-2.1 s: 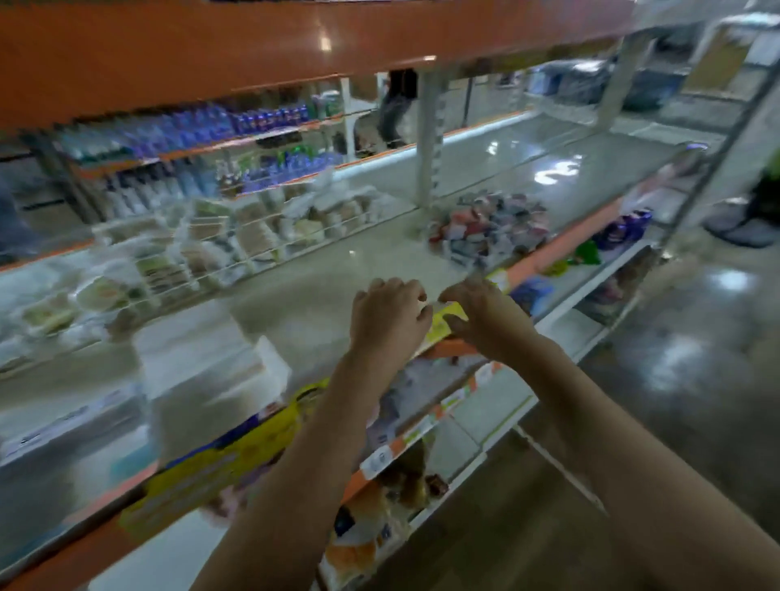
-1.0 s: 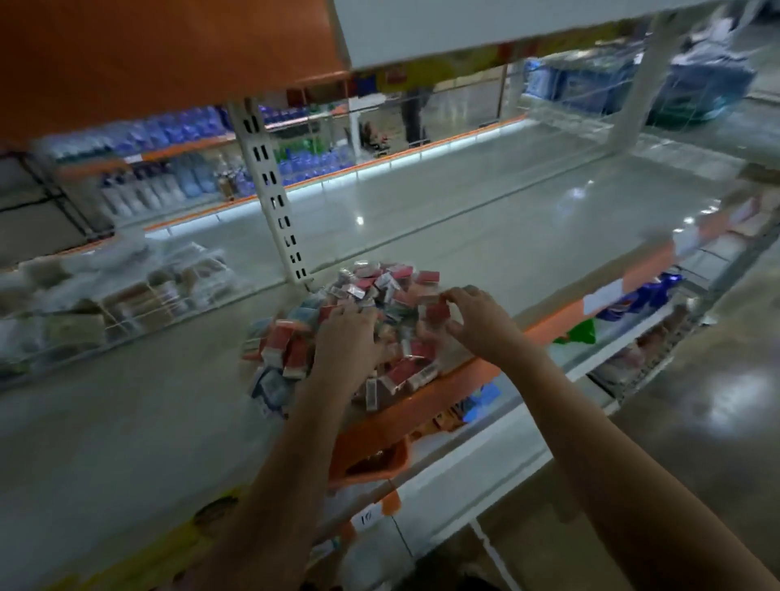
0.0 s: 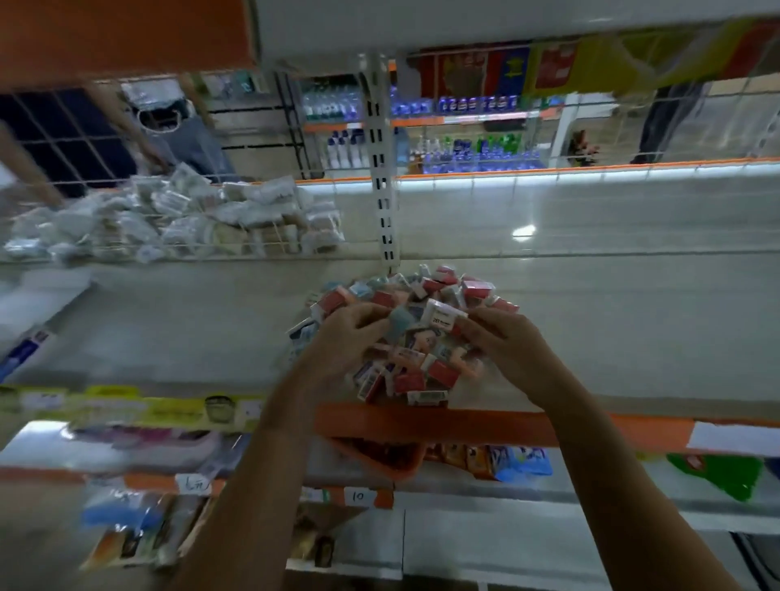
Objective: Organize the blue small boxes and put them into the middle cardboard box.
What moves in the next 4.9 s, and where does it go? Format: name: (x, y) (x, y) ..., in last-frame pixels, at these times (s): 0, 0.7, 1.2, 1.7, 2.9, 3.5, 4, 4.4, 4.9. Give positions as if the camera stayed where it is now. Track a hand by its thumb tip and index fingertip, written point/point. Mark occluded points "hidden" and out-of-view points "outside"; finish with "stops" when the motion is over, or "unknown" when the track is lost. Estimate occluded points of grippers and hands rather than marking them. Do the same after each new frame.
light blue eraser: (400, 320) (55, 415) outside outside outside outside outside outside outside
red and white eraser: (442, 317) (122, 386) outside outside outside outside stops
left hand: (390, 321)/(395, 315) (79, 427)/(63, 390) outside outside outside outside outside outside outside
right hand: (458, 323)/(448, 328) (123, 384)/(110, 381) outside outside outside outside outside outside outside

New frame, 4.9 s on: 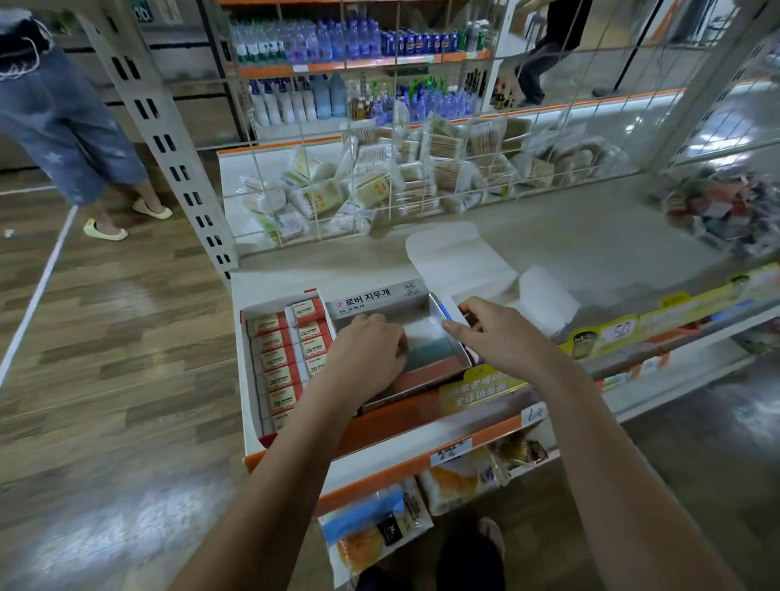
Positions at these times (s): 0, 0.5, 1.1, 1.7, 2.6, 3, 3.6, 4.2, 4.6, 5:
pink eraser: hidden hidden hidden hidden outside outside outside (508, 356) (397, 343) (378, 354)
white eraser with blue label: hidden hidden hidden hidden outside outside (759, 407) (469, 413) (338, 358) (313, 326)
left hand: (409, 345)/(406, 336) (617, 290)/(611, 284) outside/(773, 250) (774, 211)/(748, 196) outside outside (762, 409)/(761, 405) (474, 415)/(466, 394) (347, 368)/(328, 345) (316, 336)/(304, 309)
right hand: (443, 317)/(453, 316) (671, 308)/(666, 301) outside outside outside outside (754, 386)/outside (481, 373)/(480, 342) (393, 347)/(376, 328) (371, 352)/(351, 344)

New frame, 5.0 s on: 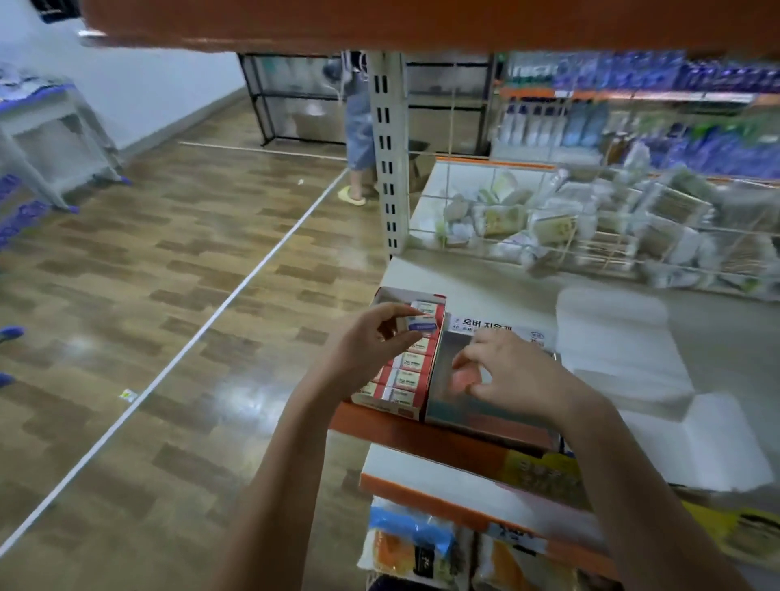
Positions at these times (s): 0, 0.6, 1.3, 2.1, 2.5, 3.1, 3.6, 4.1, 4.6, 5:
pink eraser: (463, 379) (458, 375) (448, 385) hidden hidden (452, 393) stops
white eraser with blue label: (419, 324) (412, 318) (412, 329) (438, 322) (584, 369) (687, 459) (688, 480) (692, 489) hidden hidden
left hand: (417, 333)/(420, 306) (408, 324)/(417, 306) (411, 335)/(422, 315) (437, 328)/(446, 313) (582, 373)/(592, 361) (698, 465)/(677, 447) (684, 458)/(685, 459) (700, 465)/(696, 465) outside outside
right hand: (459, 375)/(447, 358) (455, 371)/(447, 346) (447, 381)/(444, 366) (464, 362)/(465, 354) (689, 392)/(692, 379) (722, 425)/(717, 394) (720, 432)/(722, 407) (735, 426)/(729, 413) outside outside

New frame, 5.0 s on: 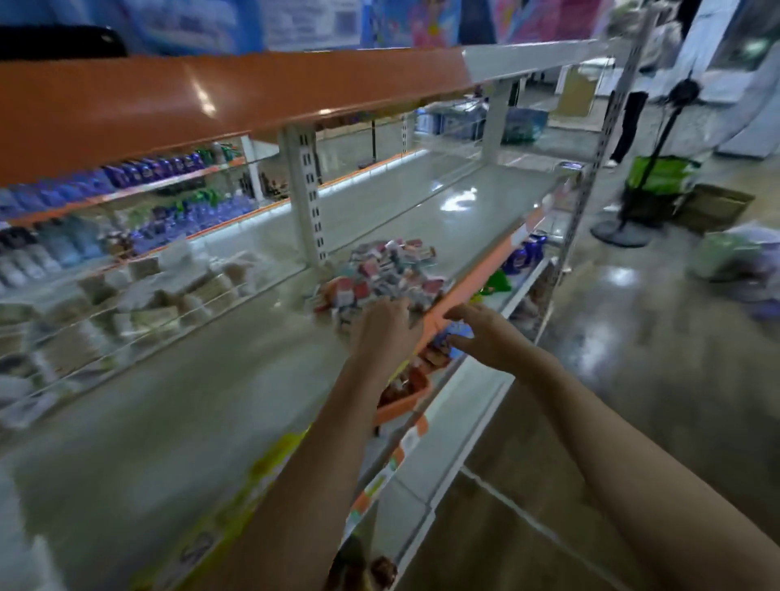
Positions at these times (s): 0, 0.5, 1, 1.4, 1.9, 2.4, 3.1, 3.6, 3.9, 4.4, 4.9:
white eraser with blue label: hidden hidden (402, 276) (410, 256) (389, 290) (307, 508) outside outside outside outside outside
light blue eraser: hidden hidden hidden (430, 245) (412, 262) (331, 438) outside outside outside hidden hidden
left hand: (422, 317)/(403, 308) (389, 273)/(393, 263) (399, 278)/(395, 267) (411, 259)/(403, 251) (386, 300)/(389, 283) (308, 527)/(298, 504) outside outside outside outside outside
right hand: (450, 335)/(445, 316) (451, 265)/(441, 253) (426, 273)/(417, 269) (431, 249)/(427, 243) (411, 261)/(397, 265) (301, 418)/(325, 435) outside outside outside outside outside

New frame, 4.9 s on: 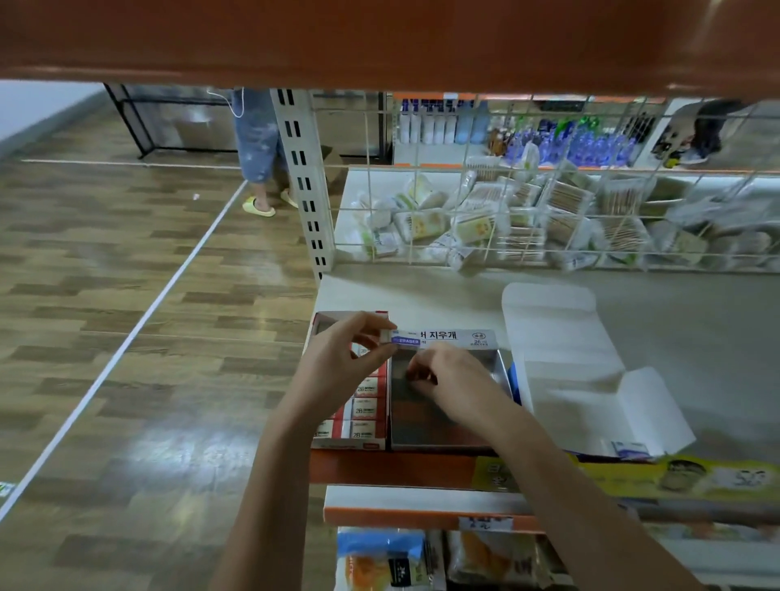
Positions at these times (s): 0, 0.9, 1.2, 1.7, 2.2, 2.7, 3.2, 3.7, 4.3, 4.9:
white eraser with blue label: (403, 339) (626, 422) (627, 434) (626, 451) (622, 453) hidden hidden hidden hidden hidden
left hand: (396, 345)/(398, 327) (590, 404)/(591, 388) (588, 425)/(589, 409) (590, 437)/(582, 430) (583, 432)/(588, 434) outside outside outside outside outside
right hand: (405, 379)/(398, 368) (645, 357)/(639, 347) (641, 375)/(638, 377) (644, 376)/(637, 375) (640, 375)/(635, 374) outside outside outside outside outside

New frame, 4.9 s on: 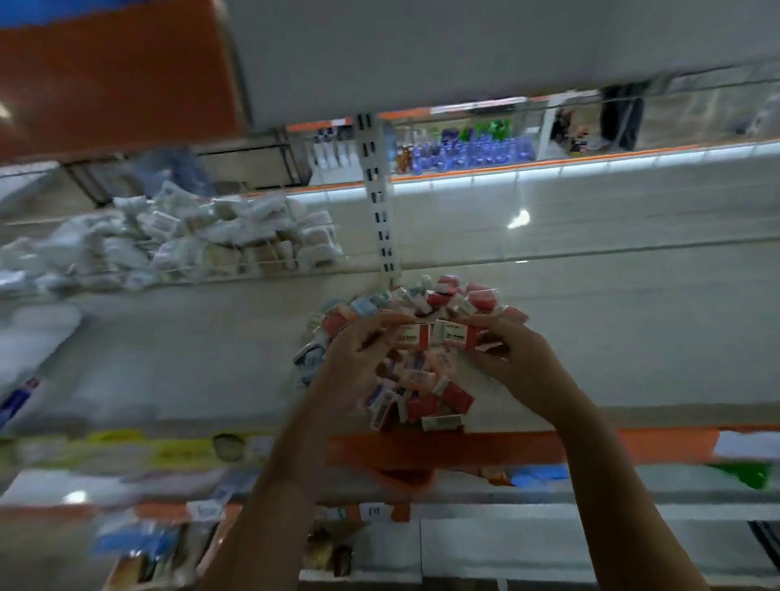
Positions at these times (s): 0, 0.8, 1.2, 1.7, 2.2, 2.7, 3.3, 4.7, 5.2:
red and white eraser: (413, 335) outside outside outside outside outside outside hidden hidden
red and white eraser: (458, 334) outside outside outside outside outside hidden hidden hidden
left hand: (397, 327)/(414, 319) outside outside outside outside outside outside outside (195, 533)/(217, 500)
right hand: (463, 352)/(454, 322) outside outside outside outside outside outside outside (204, 573)/(241, 555)

